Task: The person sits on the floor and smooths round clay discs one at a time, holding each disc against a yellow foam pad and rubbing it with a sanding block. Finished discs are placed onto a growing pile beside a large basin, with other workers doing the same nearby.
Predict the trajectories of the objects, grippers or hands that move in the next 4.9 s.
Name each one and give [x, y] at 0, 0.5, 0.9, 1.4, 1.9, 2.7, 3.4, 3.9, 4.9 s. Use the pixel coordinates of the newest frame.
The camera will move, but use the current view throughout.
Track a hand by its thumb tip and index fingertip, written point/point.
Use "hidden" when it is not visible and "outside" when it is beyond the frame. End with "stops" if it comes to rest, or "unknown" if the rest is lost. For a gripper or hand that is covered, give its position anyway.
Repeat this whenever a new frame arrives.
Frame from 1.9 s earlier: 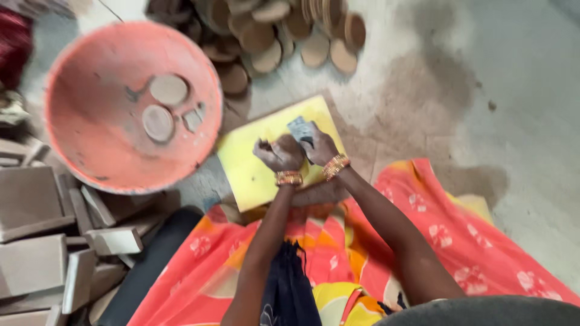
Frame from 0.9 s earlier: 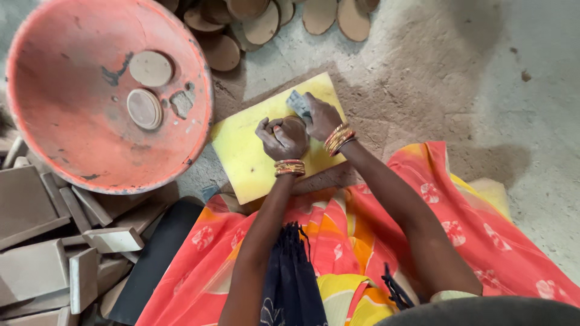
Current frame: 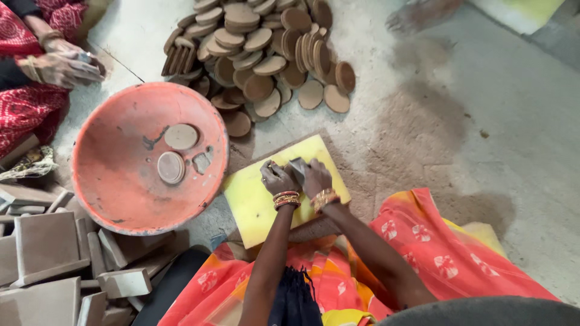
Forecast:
small stack of round clay discs: [289, 175] [300, 171] [285, 165] [271, 176] [275, 180] [279, 182] [275, 184] [283, 173] [277, 182]
gray and black sanding block: [299, 169] [316, 166] [308, 158] [272, 168] [273, 167] [288, 168] [276, 170] [286, 159] [283, 172]
left hand: [272, 161]/[270, 160] [303, 170]/[290, 159] [295, 167]/[281, 164] [285, 170]/[276, 163] [286, 178]/[280, 172] [286, 185]/[280, 175] [287, 175]/[282, 171] [290, 171]/[280, 166] [288, 170]/[284, 165]
right hand: [308, 178]/[304, 164] [321, 178]/[314, 160] [310, 168]/[306, 149] [285, 171]/[269, 157] [283, 178]/[268, 164] [296, 181]/[278, 164] [285, 178]/[271, 164] [299, 165]/[284, 149] [291, 169]/[273, 160]

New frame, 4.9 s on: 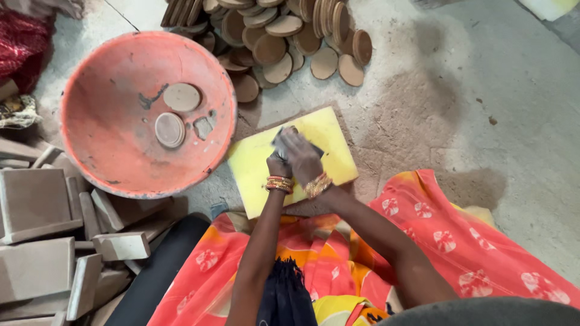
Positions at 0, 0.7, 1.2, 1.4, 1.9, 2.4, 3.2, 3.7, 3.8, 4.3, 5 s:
small stack of round clay discs: [282, 153] [290, 142] [292, 148] [294, 143] [295, 138] [290, 137] [288, 140] [289, 136] stops
gray and black sanding block: [290, 143] [307, 119] [305, 137] [307, 117] [313, 102] [384, 59] [356, 39] [303, 94] [300, 103] [380, 70] [307, 46]
left hand: [295, 142]/[290, 137] [299, 139]/[289, 126] [299, 141]/[291, 123] [300, 141]/[289, 122] [302, 137]/[292, 119] [298, 138]/[289, 127] [296, 143]/[289, 131] [293, 140]/[288, 125] stops
right hand: [298, 141]/[281, 129] [308, 131]/[304, 118] [302, 137]/[313, 132] [301, 121]/[311, 114] [308, 97]/[314, 88] [376, 66]/[378, 45] [347, 51]/[349, 18] [296, 81]/[295, 74] [294, 92]/[292, 85] [376, 69]/[368, 47] [308, 49]/[292, 25]

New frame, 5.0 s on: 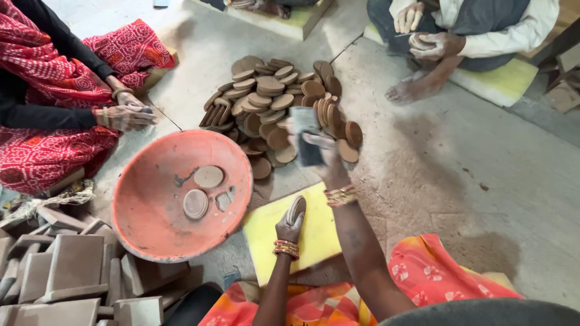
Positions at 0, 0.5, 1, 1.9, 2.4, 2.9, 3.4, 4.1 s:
gray and black sanding block: [306, 136] [335, 201] [294, 216] [305, 203] [319, 203] [310, 216] [306, 206] [320, 182]
right hand: [307, 138]/[295, 123] [333, 193]/[327, 183] [307, 218]/[292, 205] [310, 214]/[297, 200] [313, 208]/[311, 200] [304, 216]/[316, 207] [301, 207]/[316, 193] [311, 176]/[323, 170]

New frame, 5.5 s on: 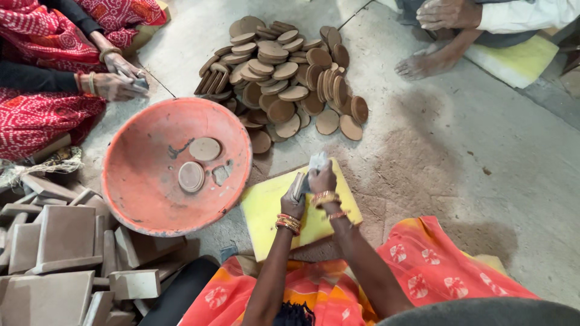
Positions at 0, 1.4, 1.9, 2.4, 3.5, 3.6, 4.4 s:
small stack of round clay discs: [298, 187] [297, 189] [298, 191] [299, 202] stops
gray and black sanding block: [315, 169] [370, 87] [329, 186] [323, 199] [324, 215] [329, 204] [322, 208]
left hand: [303, 189]/[300, 171] [301, 190]/[295, 182] [304, 190]/[297, 179] [298, 202]/[286, 192] [279, 180]/[280, 188] [280, 180]/[280, 187] [306, 215]/[285, 190]
right hand: [311, 167]/[325, 157] [357, 94]/[382, 77] [326, 183]/[326, 171] [319, 199]/[329, 189] [321, 216]/[327, 203] [324, 203]/[331, 195] [316, 204]/[326, 196]

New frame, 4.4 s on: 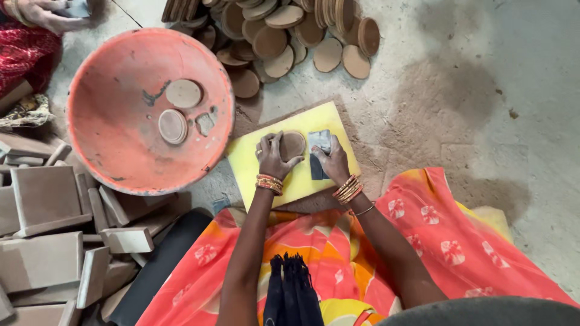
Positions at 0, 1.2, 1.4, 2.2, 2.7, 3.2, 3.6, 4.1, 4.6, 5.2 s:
gray and black sanding block: [320, 153] [297, 124] [317, 153] [301, 127] [314, 143] [312, 162] [290, 130] [315, 165] [312, 137] [317, 151]
left hand: [302, 161]/[280, 135] [300, 163]/[279, 137] [301, 163]/[280, 137] [301, 163]/[280, 137] [300, 163]/[281, 136] [289, 166]/[276, 139] [289, 167]/[277, 140] [290, 166]/[276, 134] [295, 166]/[279, 135] [299, 160]/[277, 134]
right hand: [314, 150]/[324, 140] [296, 128]/[296, 108] [311, 149]/[318, 130] [301, 131]/[300, 111] [306, 140]/[314, 122] [307, 158]/[317, 139] [292, 135]/[291, 114] [309, 157]/[320, 150] [306, 135]/[320, 120] [312, 142]/[323, 132]

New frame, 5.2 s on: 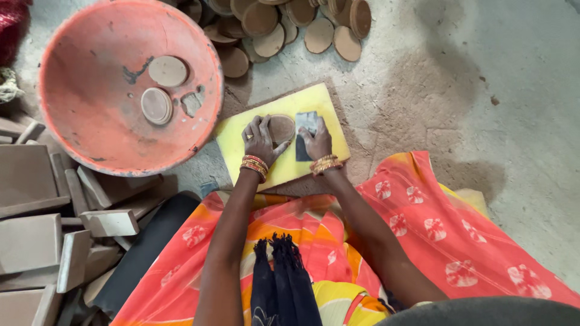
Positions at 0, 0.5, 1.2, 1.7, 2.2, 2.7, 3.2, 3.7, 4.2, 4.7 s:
gray and black sanding block: [306, 135] [304, 122] [305, 127] [310, 136] [301, 116] [297, 119] [297, 114] [292, 114] [295, 115] [306, 143]
left hand: [288, 144]/[266, 117] [290, 143]/[266, 116] [290, 144]/[266, 117] [290, 145]/[266, 118] [289, 134]/[265, 106] [278, 152]/[261, 116] [280, 154]/[264, 119] stops
right hand: [301, 126]/[312, 116] [298, 120]/[308, 102] [301, 127]/[313, 108] [305, 132]/[314, 113] [293, 112]/[302, 88] [290, 116]/[300, 97] [292, 110]/[304, 91] [288, 114]/[291, 91] [290, 114]/[297, 92] [300, 137]/[312, 121]

